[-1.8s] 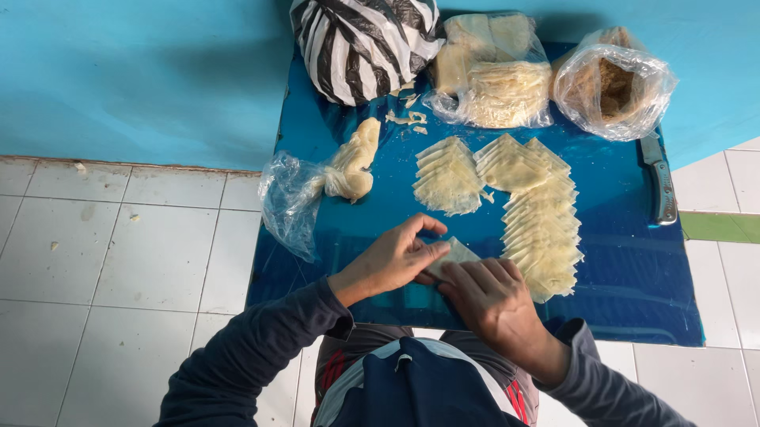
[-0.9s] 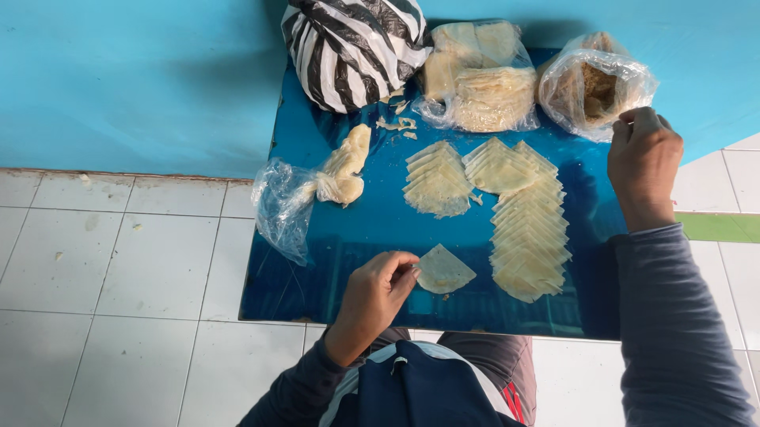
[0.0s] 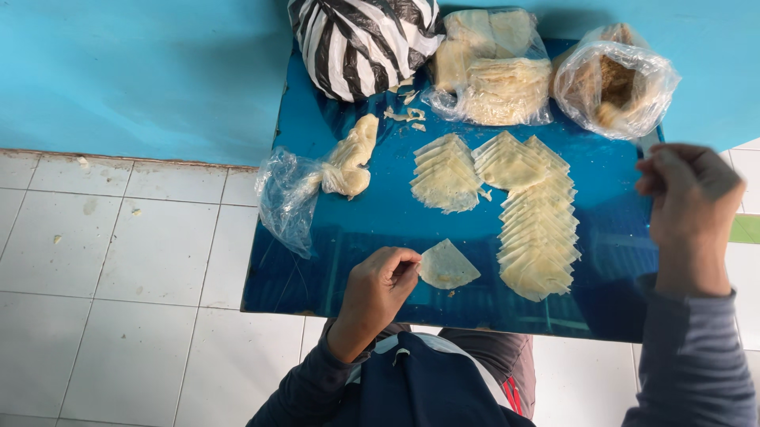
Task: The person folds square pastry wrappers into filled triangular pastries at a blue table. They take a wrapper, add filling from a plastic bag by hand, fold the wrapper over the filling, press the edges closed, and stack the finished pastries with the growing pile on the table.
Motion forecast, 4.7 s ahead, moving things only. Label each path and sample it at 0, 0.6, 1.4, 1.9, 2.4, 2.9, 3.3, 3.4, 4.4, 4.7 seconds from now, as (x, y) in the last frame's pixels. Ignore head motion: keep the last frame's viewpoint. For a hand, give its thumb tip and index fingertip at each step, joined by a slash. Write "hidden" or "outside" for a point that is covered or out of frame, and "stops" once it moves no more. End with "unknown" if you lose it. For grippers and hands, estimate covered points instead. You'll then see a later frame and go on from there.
small clear plastic spoon: (628, 133) (473, 268) (477, 276) (650, 109) hidden hidden hidden hidden hidden hidden
left hand: (419, 266)/(417, 258) (422, 265)/(417, 259) (422, 270)/(418, 263) (424, 270)/(420, 263) (432, 273)/(429, 263) (441, 274)/(443, 260) (439, 277)/(445, 256) (439, 279)/(447, 258) (440, 261)/(444, 249) (449, 256)/(446, 243)
right hand: (663, 156)/(653, 151) (504, 280)/(502, 268) (509, 292)/(499, 279) (683, 132)/(682, 121) (484, 291)/(484, 265) (471, 279)/(470, 265) (458, 279)/(458, 263) (457, 280)/(457, 263) (459, 261)/(458, 254) (456, 266)/(452, 250)

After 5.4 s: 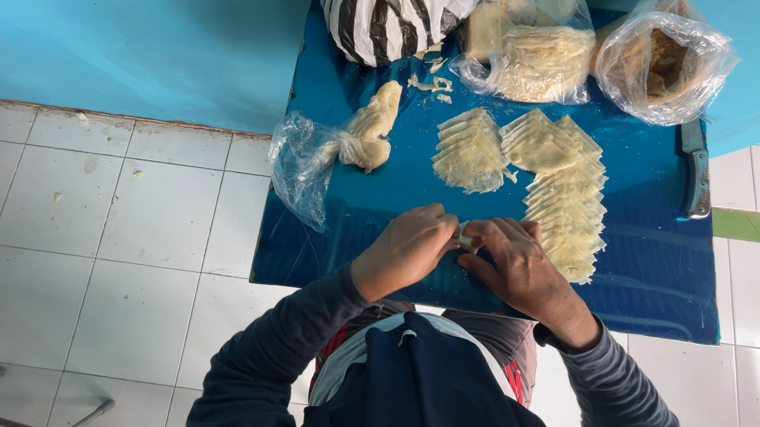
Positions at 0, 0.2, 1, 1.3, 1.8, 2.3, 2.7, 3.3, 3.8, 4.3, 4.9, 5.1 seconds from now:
thin pastry wrapper: (463, 238) (459, 233) (463, 229) (464, 215) (464, 212) hidden hidden hidden hidden hidden hidden hidden
thin perforated pastry wrapper: (471, 166) (471, 166) (471, 166) (471, 166) (471, 166) (471, 166) (471, 166) (471, 166) (460, 162) (549, 194) (475, 248) (474, 247)
left hand: (455, 243)/(447, 235) (458, 243)/(453, 229) (459, 230)/(452, 222) (449, 220)/(456, 203) (456, 215)/(460, 202) (470, 214)/(465, 188) (443, 188)/(438, 174) (439, 166)/(427, 160) (448, 160)/(442, 154) (459, 212)/(462, 198) (458, 264)/(451, 221) (455, 267)/(456, 225)
right hand: (464, 258)/(466, 239) (463, 249)/(469, 242) (467, 251)/(469, 223) (448, 241)/(473, 191) (471, 220)/(474, 204) (463, 336)/(456, 324) (472, 295)/(471, 279) (475, 208)/(474, 185) (467, 156)/(472, 154) (549, 182)/(559, 180) (680, 165)/(677, 162) (665, 125)/(693, 115)

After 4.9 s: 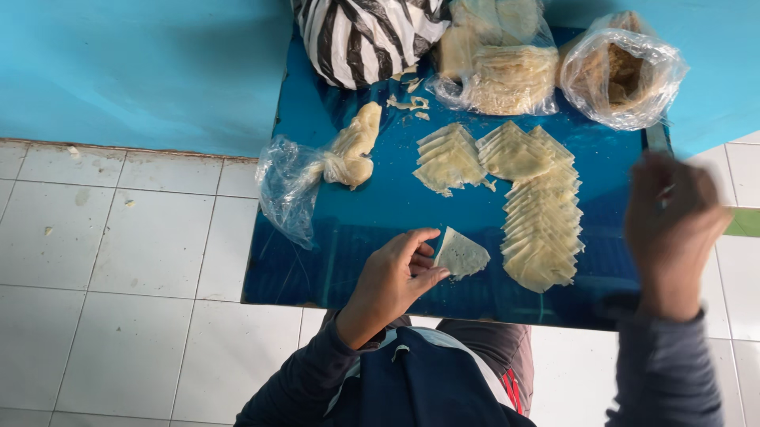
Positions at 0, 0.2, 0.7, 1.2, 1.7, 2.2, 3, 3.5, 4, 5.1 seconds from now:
small clear plastic spoon: hidden hidden (631, 102) (640, 105) (516, 217) (479, 253) (648, 142) hidden hidden hidden
left hand: (448, 272)/(439, 231) (445, 276)/(443, 235) (430, 254)/(422, 228) (430, 257)/(421, 236) (428, 255)/(417, 239) (429, 251)/(421, 240) (430, 254)/(425, 246) (432, 255)/(429, 247) (441, 258)/(441, 246) (447, 264)/(448, 247)
right hand: (648, 166)/(646, 163) (634, 130)/(658, 118) (656, 108)/(646, 103) (671, 102)/(662, 102) (556, 228)/(547, 222) (503, 264)/(497, 253) (693, 172)/(684, 169) (505, 272)/(510, 251) (480, 264)/(479, 251) (473, 257)/(471, 249)

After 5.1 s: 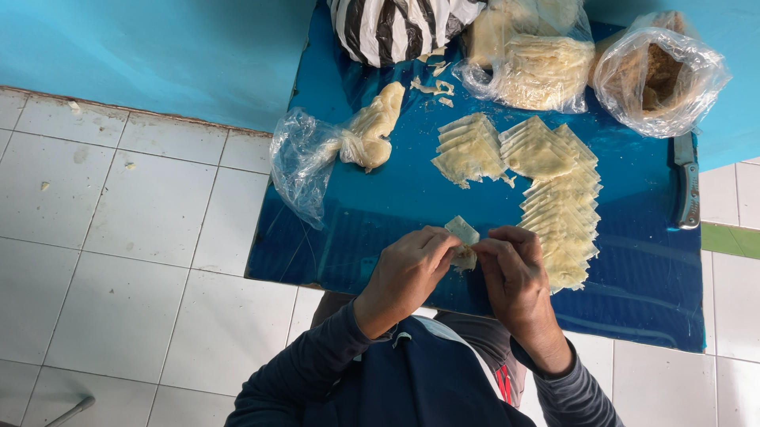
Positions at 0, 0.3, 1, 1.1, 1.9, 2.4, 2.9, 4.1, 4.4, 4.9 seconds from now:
thin perforated pastry wrapper: (462, 243) (458, 236) (458, 234) (458, 234) (458, 234) (456, 232) (454, 227) (453, 223) (455, 212) (461, 209)
left hand: (453, 257)/(457, 240) (453, 254)/(458, 233) (446, 255)/(442, 246) (450, 253)/(446, 243) (455, 238)/(448, 229) (451, 256)/(449, 235) (456, 240)/(452, 222) (444, 223)/(444, 218) (442, 217)/(446, 204) (444, 216)/(447, 203)
right hand: (479, 253)/(479, 244) (463, 255)/(466, 244) (469, 267)/(463, 243) (465, 264)/(461, 242) (466, 240)/(466, 228) (460, 247)/(460, 236) (462, 245)/(464, 236) (467, 237)/(463, 215) (449, 235)/(462, 195) (465, 226)/(461, 204)

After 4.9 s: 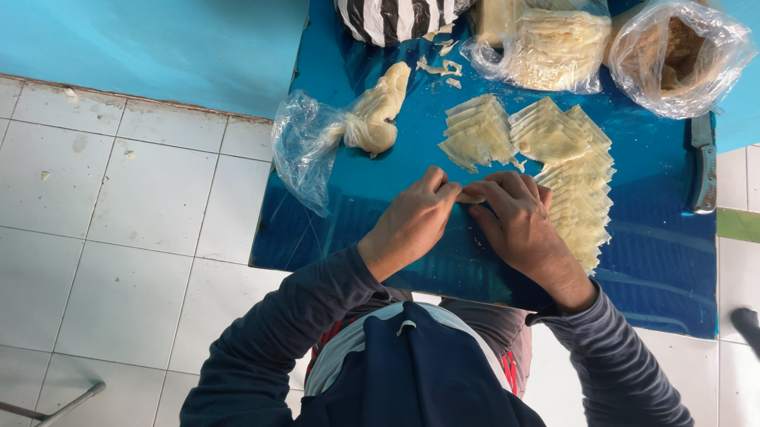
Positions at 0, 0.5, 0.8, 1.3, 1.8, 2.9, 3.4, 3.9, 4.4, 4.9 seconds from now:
thin perforated pastry wrapper: (468, 196) (510, 257) hidden hidden hidden hidden hidden hidden hidden hidden
torn pastry wrapper: (479, 145) (479, 145) (479, 145) (479, 145) (479, 145) (481, 198) (472, 207) stops
left hand: (450, 204)/(453, 190) (478, 215)/(472, 174) (478, 208)/(470, 182) (438, 172)/(431, 152) (440, 148)/(434, 141) (457, 194)/(449, 182) (451, 205)/(441, 196) (449, 206)/(441, 195) (445, 201)/(436, 191) (439, 207)/(432, 200)
right hand: (472, 213)/(468, 191) (525, 270)/(525, 257) (463, 316)/(458, 300) (513, 350)/(503, 327) (472, 181)/(474, 159) (459, 228)/(458, 207) (509, 212)/(513, 193) (500, 226)/(505, 221) (694, 105)/(719, 95) (687, 93)/(687, 90)

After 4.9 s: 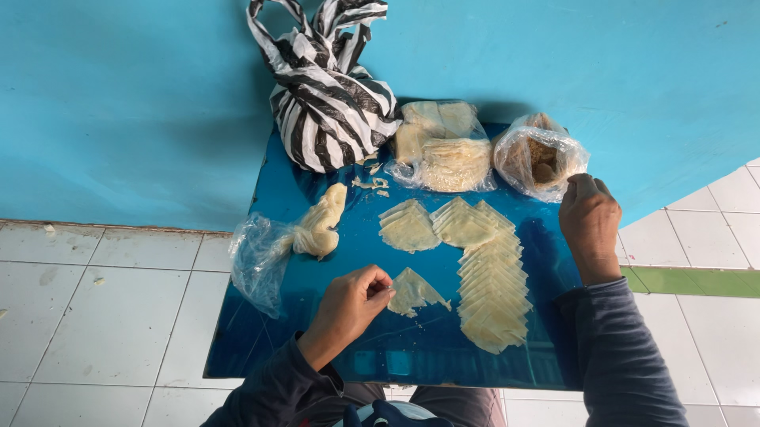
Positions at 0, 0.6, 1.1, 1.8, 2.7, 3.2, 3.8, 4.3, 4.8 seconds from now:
small clear plastic spoon: (557, 178) (562, 184) (565, 182) (449, 281) (450, 284) hidden hidden hidden hidden
left hand: (394, 293)/(387, 287) (392, 296)/(386, 289) (393, 295)/(387, 289) (394, 288)/(386, 282) (395, 287)/(389, 281) (400, 288)/(396, 280) (406, 300)/(403, 288) (414, 304)/(410, 292) (413, 305)/(412, 292)
right hand: (572, 179)/(572, 177) (584, 185)/(579, 186) (588, 184)/(581, 181) (486, 278)/(476, 274) (490, 293)/(478, 281) (587, 184)/(592, 170) (450, 311)/(434, 296) (449, 323)/(437, 305) (449, 306)/(441, 294)

